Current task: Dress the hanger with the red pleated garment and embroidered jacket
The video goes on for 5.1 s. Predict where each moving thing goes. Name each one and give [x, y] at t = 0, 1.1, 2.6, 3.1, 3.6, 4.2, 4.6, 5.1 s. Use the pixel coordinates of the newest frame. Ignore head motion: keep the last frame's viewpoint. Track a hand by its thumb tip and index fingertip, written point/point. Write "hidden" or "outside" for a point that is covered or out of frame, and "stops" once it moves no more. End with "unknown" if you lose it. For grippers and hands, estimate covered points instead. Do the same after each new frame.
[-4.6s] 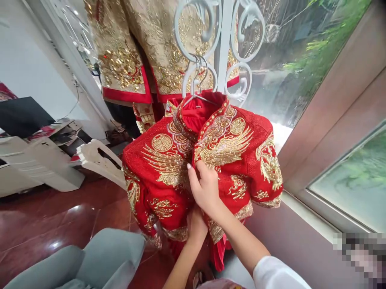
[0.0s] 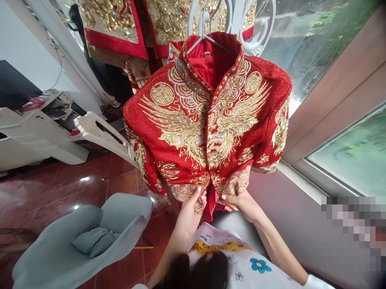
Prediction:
right hand: [221, 197]/[221, 190] [220, 184]/[220, 177] [218, 184]/[219, 176] [217, 183]/[215, 177] unknown

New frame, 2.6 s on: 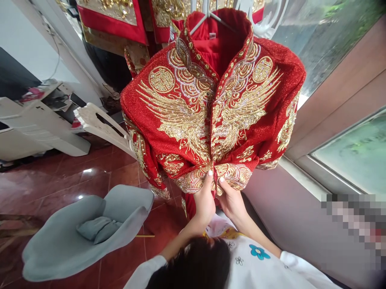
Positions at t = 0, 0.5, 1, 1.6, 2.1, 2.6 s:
red jacket with gold embroidery: [212, 114] [211, 114] [211, 113] [210, 118] [210, 123] [210, 128]
left hand: [209, 171]/[203, 164] [209, 174]/[202, 167] [208, 174]/[200, 167] [205, 178]/[197, 172] [212, 188]/[206, 181] [210, 193]/[204, 188]

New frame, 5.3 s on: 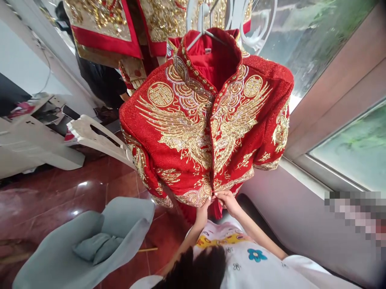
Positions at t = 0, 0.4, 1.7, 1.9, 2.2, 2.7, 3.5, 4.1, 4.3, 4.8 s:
right hand: [215, 194]/[216, 200] [214, 196]/[215, 200] [212, 193]/[212, 200] [210, 195]/[213, 203] [213, 195]/[216, 202] [211, 190]/[219, 201] [213, 201]/[210, 193] [215, 189]/[214, 191] stops

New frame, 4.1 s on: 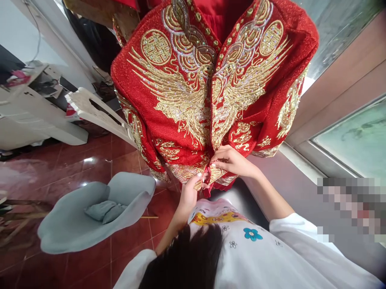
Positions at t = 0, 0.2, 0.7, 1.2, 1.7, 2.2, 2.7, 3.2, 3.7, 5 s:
left hand: [202, 174]/[204, 174] [203, 169]/[200, 167] [206, 168]/[204, 171] unknown
right hand: [211, 163]/[210, 166] [211, 162]/[211, 166] [209, 163]/[211, 166] [210, 167]/[205, 166] [216, 174]/[212, 176] [217, 176]/[219, 175] [215, 176]/[222, 177] [212, 183]/[217, 182] [209, 178]/[207, 179] [220, 174]/[220, 171]

